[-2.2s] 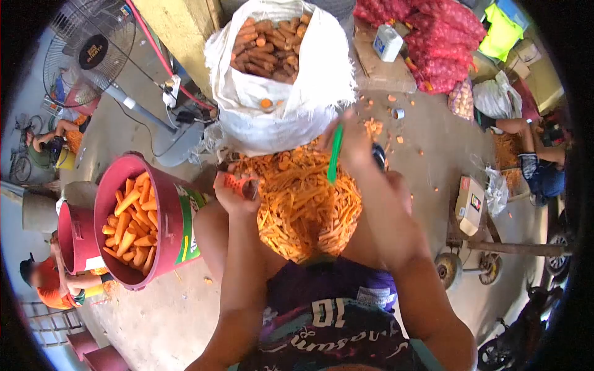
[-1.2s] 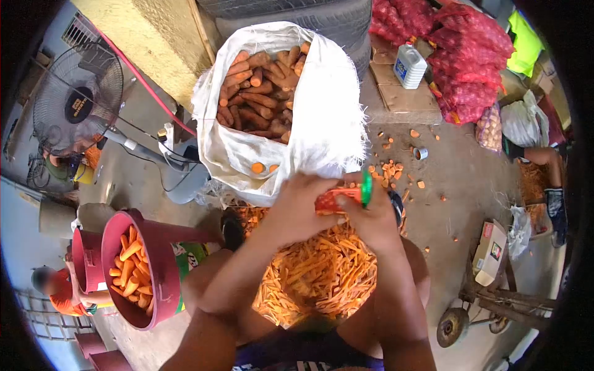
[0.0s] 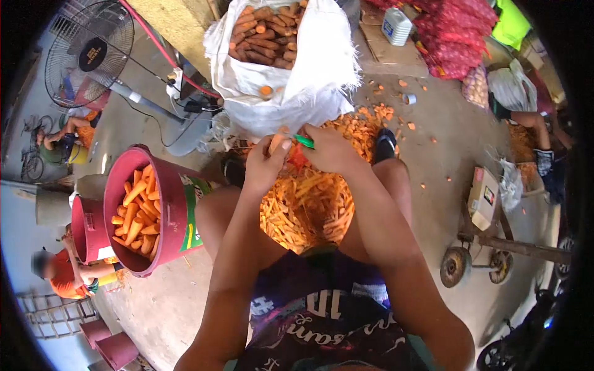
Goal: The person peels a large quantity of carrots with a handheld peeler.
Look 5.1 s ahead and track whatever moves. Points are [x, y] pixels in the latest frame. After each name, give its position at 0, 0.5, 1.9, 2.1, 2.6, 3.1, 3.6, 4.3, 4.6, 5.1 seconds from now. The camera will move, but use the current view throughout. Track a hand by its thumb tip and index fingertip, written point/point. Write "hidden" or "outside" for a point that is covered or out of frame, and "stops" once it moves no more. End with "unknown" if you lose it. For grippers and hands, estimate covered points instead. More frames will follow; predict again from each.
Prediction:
green-handled knife: [298, 139] [333, 136] [317, 144] [310, 152] [319, 145] [332, 129] [322, 141] [328, 133] [301, 159] [323, 136]
orange Y-shaped peeler: [298, 158] [312, 163] [302, 162] [296, 174] [304, 160] [316, 143] [306, 159] [312, 150] [291, 179] [308, 153]
short thick carrot: [278, 142] [264, 156] [280, 182] [284, 180] [278, 182] [282, 191] [281, 189] [283, 193] [280, 183] [280, 190]
left hand: [286, 140]/[287, 143] [265, 147]/[269, 135] [274, 167]/[287, 162] [280, 164]/[293, 160] [273, 168]/[284, 163] [277, 172]/[291, 167] [278, 170]/[292, 166] [279, 175]/[292, 168] [275, 167]/[288, 160] [276, 173]/[288, 168]
right hand: [305, 147]/[306, 136] [321, 161]/[323, 150] [305, 165]/[311, 145] [298, 176]/[299, 155] [304, 163]/[309, 145] [314, 147]/[321, 135] [305, 162]/[309, 146] [312, 156]/[318, 139] [293, 181]/[296, 157] [309, 157]/[314, 141]

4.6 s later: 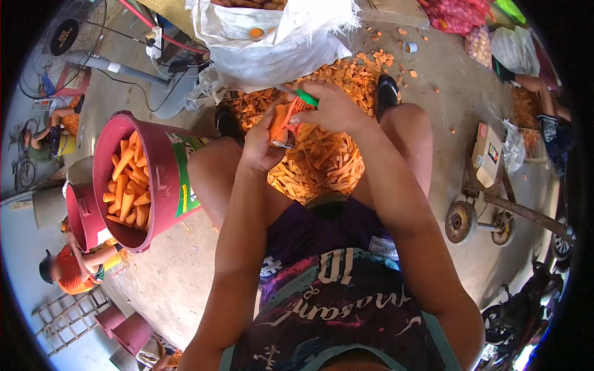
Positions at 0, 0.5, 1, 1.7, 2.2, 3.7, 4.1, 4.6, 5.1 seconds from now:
green-handled knife: [303, 96] [326, 71] [313, 82] [311, 87] [313, 80] [322, 71] [308, 88] [312, 92] [280, 109]
orange Y-shaped peeler: [292, 118] [310, 90] [298, 103] [297, 106] [298, 96] [306, 88] [297, 108] [299, 107] [280, 119]
short thick carrot: [279, 124] [281, 131] [281, 128] [280, 128] [271, 127] [274, 130] [281, 129] [269, 120] [268, 105]
left hand: [273, 106]/[287, 98] [274, 113]/[288, 107] [277, 110]/[292, 104] [275, 110]/[291, 104] [266, 108]/[280, 105] [269, 110]/[282, 110] [276, 108]/[291, 109] [255, 101]/[269, 104] [253, 95]/[261, 94]
right hand: [295, 120]/[296, 94] [311, 94]/[316, 78] [302, 104]/[305, 85] [302, 108]/[304, 85] [298, 105]/[303, 86] [307, 91]/[314, 76] [299, 113]/[299, 90] [312, 101]/[308, 85] [294, 113]/[290, 99]

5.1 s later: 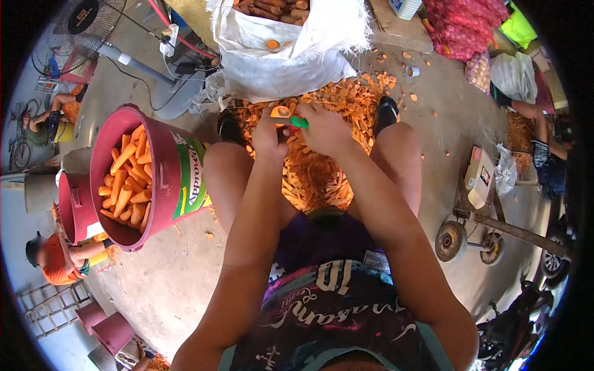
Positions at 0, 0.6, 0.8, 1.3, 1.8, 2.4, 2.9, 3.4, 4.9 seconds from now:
green-handled knife: [292, 122] [288, 120] [291, 113] [329, 61] [322, 44] [346, 39] [321, 68] [344, 91] [323, 111]
orange Y-shaped peeler: [291, 131] [289, 133] [292, 127] [323, 81] [318, 52] [337, 46] [312, 87] [321, 110] [309, 131]
slender tapered carrot: hidden hidden hidden hidden hidden outside [305, 67] [286, 103] [294, 136]
left hand: [267, 105]/[275, 105] [264, 106]/[272, 105] [264, 108]/[272, 105] [128, 127]/[128, 109] [293, 1]/outside outside [307, 69]/[304, 75] [283, 95]/[283, 79] [289, 123]/[301, 117]
right hand: [306, 127]/[303, 113] [304, 125]/[304, 114] [305, 117]/[306, 108] [331, 70]/[332, 67] [334, 46]/[329, 44] [352, 42]/[349, 40] [330, 80]/[326, 74] [326, 117]/[332, 95] [312, 136]/[317, 110]

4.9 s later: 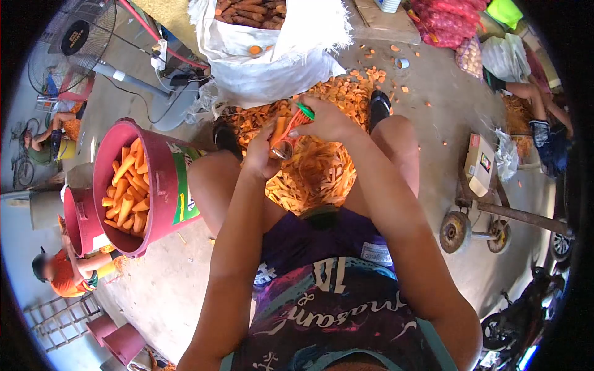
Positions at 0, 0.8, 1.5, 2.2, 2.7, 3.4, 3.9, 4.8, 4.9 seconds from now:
green-handled knife: [303, 109] [300, 109] [310, 96] [308, 100] [321, 87] [319, 87] [298, 108] [320, 88] [322, 90]
orange Y-shaped peeler: [291, 129] [288, 130] [297, 113] [294, 118] [306, 103] [304, 104] [289, 128] [305, 106] [306, 105]
left hand: [272, 123]/[283, 117] [271, 124]/[284, 119] [268, 125]/[279, 120] [266, 125]/[277, 121] [275, 127]/[289, 125] [275, 127]/[288, 126] [273, 124]/[289, 122] [277, 126]/[290, 130] [275, 126]/[288, 130]
right hand: [293, 133]/[298, 108] [292, 134]/[295, 106] [298, 121]/[303, 99] [295, 124]/[300, 103] [306, 107]/[312, 90] [308, 108]/[313, 91] [291, 132]/[293, 109] [309, 108]/[313, 90] [309, 107]/[315, 90]

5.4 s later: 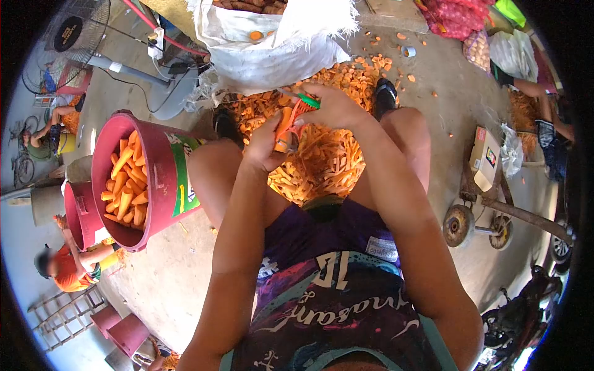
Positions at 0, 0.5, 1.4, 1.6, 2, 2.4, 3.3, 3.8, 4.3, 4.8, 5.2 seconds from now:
green-handled knife: [304, 98] [308, 96] [281, 111] [279, 113] [305, 82] [324, 57] [328, 32] [322, 48] [286, 99] [309, 94] [318, 65]
orange Y-shaped peeler: [294, 120] [295, 112] [283, 120] [282, 113] [309, 108] [327, 75] [338, 37] [320, 64] [287, 122] [317, 120] [300, 87]
slender tapered carrot: [283, 129] [274, 128] [259, 109] [264, 106] [247, 110] hidden hidden hidden hidden hidden hidden
stout carrot: hidden hidden hidden hidden hidden hidden hidden [243, 13] [261, 105] [269, 92] [263, 97]
left hand: [279, 110]/[295, 112] [269, 110]/[285, 111] [246, 95]/[257, 99] [253, 95]/[261, 99] [236, 100]/[243, 99] [136, 68]/[139, 50] outside [248, 15]/[247, 14] [276, 102]/[266, 104] [282, 92]/[276, 86] [250, 81]/[260, 74]
right hand: [299, 122]/[300, 97] [298, 119]/[299, 92] [296, 114]/[291, 102] [294, 114]/[290, 99] [316, 95]/[317, 93] [334, 62]/[329, 61] [344, 30]/[338, 33] [327, 52]/[325, 50] [293, 105]/[293, 97] [325, 108]/[323, 103] [303, 92]/[308, 75]

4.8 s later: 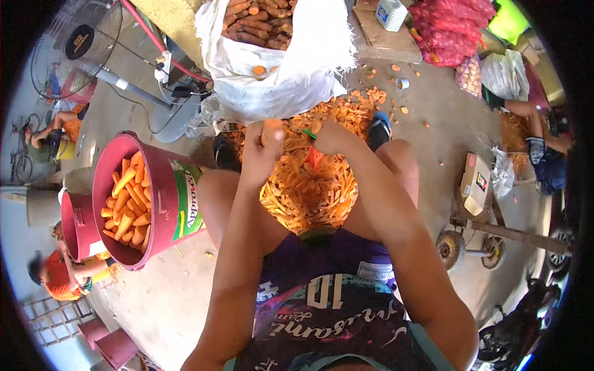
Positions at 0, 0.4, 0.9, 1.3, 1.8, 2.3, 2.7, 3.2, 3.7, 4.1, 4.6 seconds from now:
green-handled knife: [307, 133] [317, 107] [299, 118] [302, 116] [321, 99] [301, 121] [318, 105] [310, 115] [297, 125] [317, 107] [299, 124]
orange Y-shaped peeler: [314, 158] [300, 128] [286, 138] [290, 136] [308, 115] [289, 143] [304, 120] [296, 133] [285, 144] [302, 123] [286, 142]
stout carrot: [272, 134] [265, 135] [276, 140] [281, 142] [276, 159] [278, 149] [271, 155] [276, 154] [267, 151] [276, 160] [265, 153]
left hand: [284, 135]/[278, 127] [254, 119]/[263, 112] [269, 128]/[273, 119] [273, 128]/[282, 121] [270, 137]/[282, 135] [270, 133]/[283, 132] [265, 139]/[277, 140] [271, 136]/[285, 137] [259, 136]/[273, 136] [273, 138]/[287, 143] [259, 136]/[272, 135]
right hand: [322, 146]/[320, 141] [302, 134]/[307, 116] [290, 142]/[297, 115] [293, 140]/[300, 115] [306, 121]/[318, 99] [292, 146]/[298, 118] [303, 127]/[316, 102] [297, 139]/[303, 113] [291, 145]/[296, 120] [304, 126]/[309, 109] [290, 144]/[293, 121]

